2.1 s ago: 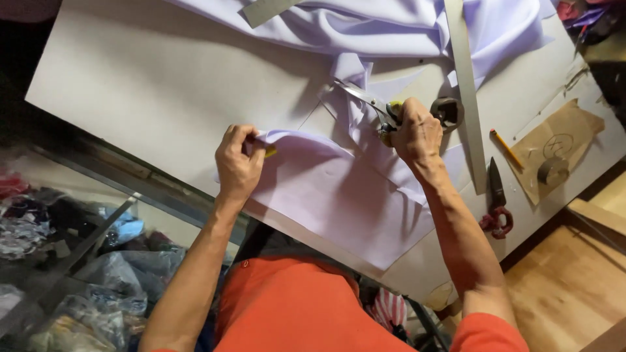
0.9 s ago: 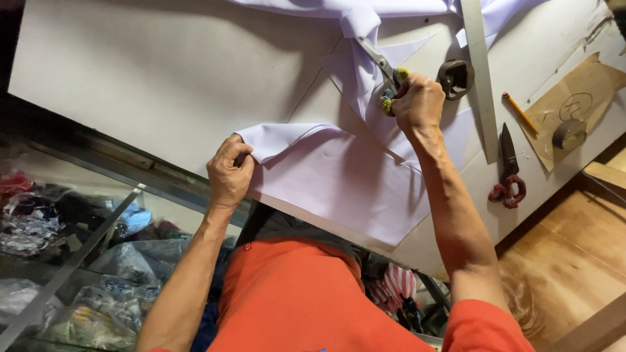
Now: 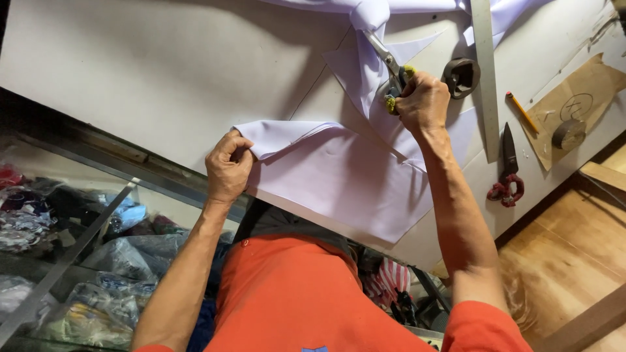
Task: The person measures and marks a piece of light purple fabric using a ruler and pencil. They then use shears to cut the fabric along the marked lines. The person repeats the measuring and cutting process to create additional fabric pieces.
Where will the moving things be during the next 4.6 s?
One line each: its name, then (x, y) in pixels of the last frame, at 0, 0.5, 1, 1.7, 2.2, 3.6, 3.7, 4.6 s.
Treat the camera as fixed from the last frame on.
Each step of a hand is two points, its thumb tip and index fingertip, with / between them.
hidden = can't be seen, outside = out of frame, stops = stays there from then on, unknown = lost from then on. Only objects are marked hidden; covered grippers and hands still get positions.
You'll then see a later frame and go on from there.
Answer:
yellow and black handled shears: (392, 66) (393, 67) (393, 73) (402, 85) stops
metal L-square ruler: (482, 39) (482, 39) (482, 39) (482, 39) (468, 46) (335, 61) (315, 84) (325, 123)
yellow measuring tape: hidden (259, 154) (261, 162) (265, 238) (306, 253) hidden hidden hidden
long light purple fabric scrap: (368, 72) (368, 72) (363, 92) stops
left hand: (246, 151)/(250, 147) (248, 148)/(250, 135) (253, 151)/(252, 143) (257, 227)/(256, 217) (297, 245)/(293, 233) (342, 230)/(326, 217) (345, 221)/(327, 207) (346, 200)/(324, 182)
right hand: (407, 95)/(406, 91) (407, 95)/(407, 90) (401, 108)/(414, 92) (448, 111)/(462, 104) (479, 140)/(495, 131) (443, 213)/(450, 213) (431, 218)/(441, 213) (454, 135)/(484, 113)

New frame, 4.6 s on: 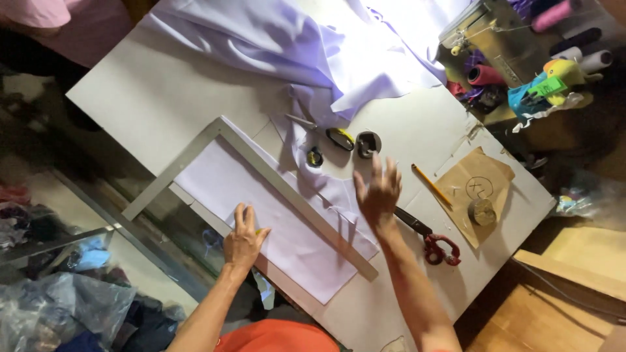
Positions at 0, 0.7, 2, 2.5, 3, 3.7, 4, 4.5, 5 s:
metal L-square ruler: (279, 184) (279, 184) (260, 176) (260, 171) (263, 174) (279, 179) (276, 177) (274, 176) (261, 172)
dark hollow metal weight: (368, 145) (341, 97) hidden hidden hidden (344, 101) stops
yellow measuring tape: hidden (261, 227) (157, 230) (162, 231) (159, 230) (158, 229) (177, 230) (212, 232) (250, 234)
left hand: (270, 230)/(252, 208) (268, 226)/(252, 206) (150, 209)/(140, 199) (150, 208)/(139, 202) (153, 207)/(142, 203) (155, 207)/(144, 201) (156, 207)/(144, 200) (241, 215)/(225, 197) (301, 202)/(275, 172)
right hand: (355, 176)/(374, 158) (342, 111)/(345, 84) (378, 277)/(378, 262) (376, 267)/(383, 259) (374, 261)/(379, 252) (374, 268)/(380, 259) (373, 268)/(379, 259) (376, 257)/(382, 248) (413, 224)/(416, 221)

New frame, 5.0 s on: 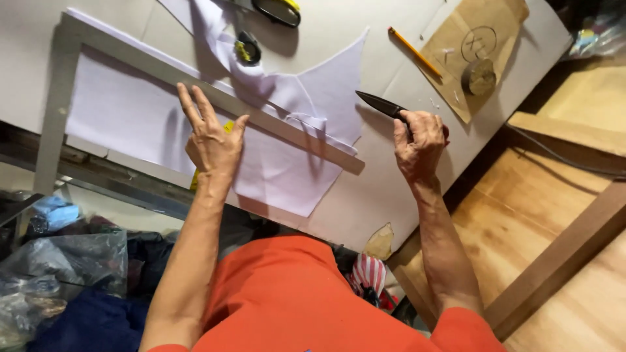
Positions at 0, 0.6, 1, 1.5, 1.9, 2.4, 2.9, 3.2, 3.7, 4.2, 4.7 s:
metal L-square ruler: (191, 83) (192, 82) (191, 83) (191, 82) (206, 91) (212, 91) (203, 89) (204, 95) (189, 88) stops
orange pencil: (416, 53) (416, 53) (416, 53) (416, 53) (416, 53) (416, 53) (408, 49) (401, 43) (94, 30) (91, 21) (88, 21)
right hand: (395, 120)/(400, 114) (359, 161)/(370, 146) (350, 169)/(358, 156) (351, 166)/(358, 155) (351, 170)/(357, 155) (353, 168)/(360, 152) (415, 65)/(411, 55) (403, 54)/(404, 48) (122, 43)/(113, 36) (117, 33)/(105, 25) (119, 34)/(106, 27)

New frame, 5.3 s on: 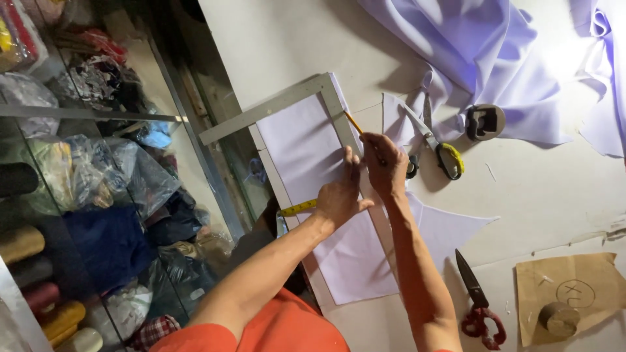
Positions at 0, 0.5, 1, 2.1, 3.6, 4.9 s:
metal L-square ruler: (356, 161) (356, 164) (356, 164) (360, 166) (356, 169) (504, 140)
orange pencil: (358, 129) (372, 160) (379, 183) (407, 250) (426, 335) hidden
yellow measuring tape: (298, 207) (298, 208) (297, 210) (301, 211) hidden (237, 206)
left hand: (372, 207)/(356, 157) (372, 210)/(356, 159) (372, 210)/(355, 159) (372, 208)/(356, 159) (288, 167)/(269, 139) (238, 180)/(236, 161)
right hand: (366, 141)/(363, 135) (378, 174)/(373, 167) (384, 194)/(381, 189) (416, 268)/(412, 261) (398, 291)/(411, 288) (473, 246)/(476, 249)

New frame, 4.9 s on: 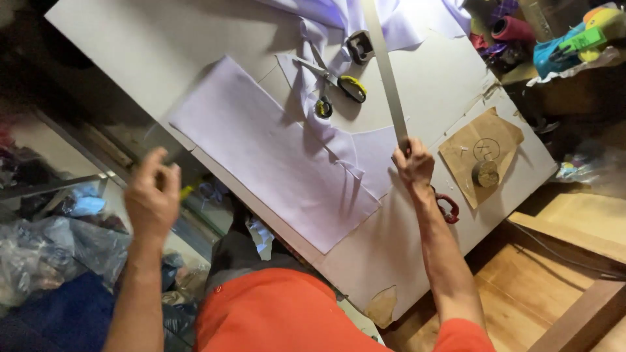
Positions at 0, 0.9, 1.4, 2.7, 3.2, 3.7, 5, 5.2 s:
yellow and black handled shears: (331, 78) (333, 84) (363, 85) (419, 274) (429, 290) (439, 299) (394, 246) (393, 238)
metal L-square ruler: (381, 54) (421, 136) stops
yellow measuring tape: (186, 193) (254, 210) (280, 217) (280, 218) (279, 217) (279, 219) hidden hidden
long light purple fabric scrap: (308, 96) (308, 96) (308, 96) (384, 228) (379, 253) (390, 263) hidden hidden
pointed light purple fabric scrap: (375, 154) (375, 154) (375, 154) (385, 164) (382, 183) (443, 268) hidden hidden
left hand: (175, 168)/(166, 152) (304, 216)/(290, 190) (293, 219)/(277, 186) (294, 222)/(279, 188) (292, 221)/(278, 186) (293, 222)/(279, 188) (322, 238)/(334, 220) (321, 237)/(334, 220)
right hand: (401, 149)/(404, 151) (351, 97)/(347, 87) (361, 100)/(368, 85) (421, 295)/(419, 276) (417, 310)/(426, 290) (419, 307)/(433, 298) (402, 263)/(393, 243) (403, 257)/(393, 237)

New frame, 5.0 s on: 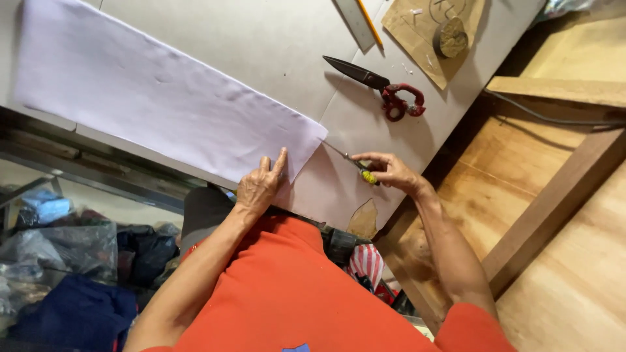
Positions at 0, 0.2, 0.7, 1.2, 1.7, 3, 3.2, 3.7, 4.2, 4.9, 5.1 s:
yellow and black handled shears: (354, 161) (352, 154) (350, 147) (351, 146) (345, 144) (334, 137) (331, 135) (326, 133) (319, 129) (311, 126) (310, 126)
right hand: (368, 176)/(356, 157) (369, 169)/(355, 149) (364, 164)/(353, 142) (364, 164)/(354, 144) (360, 161)/(350, 141) (350, 151)/(333, 131) (348, 151)/(333, 131) (338, 149)/(325, 129) (331, 144)/(316, 124) (323, 141)/(309, 121) (320, 140)/(308, 120)

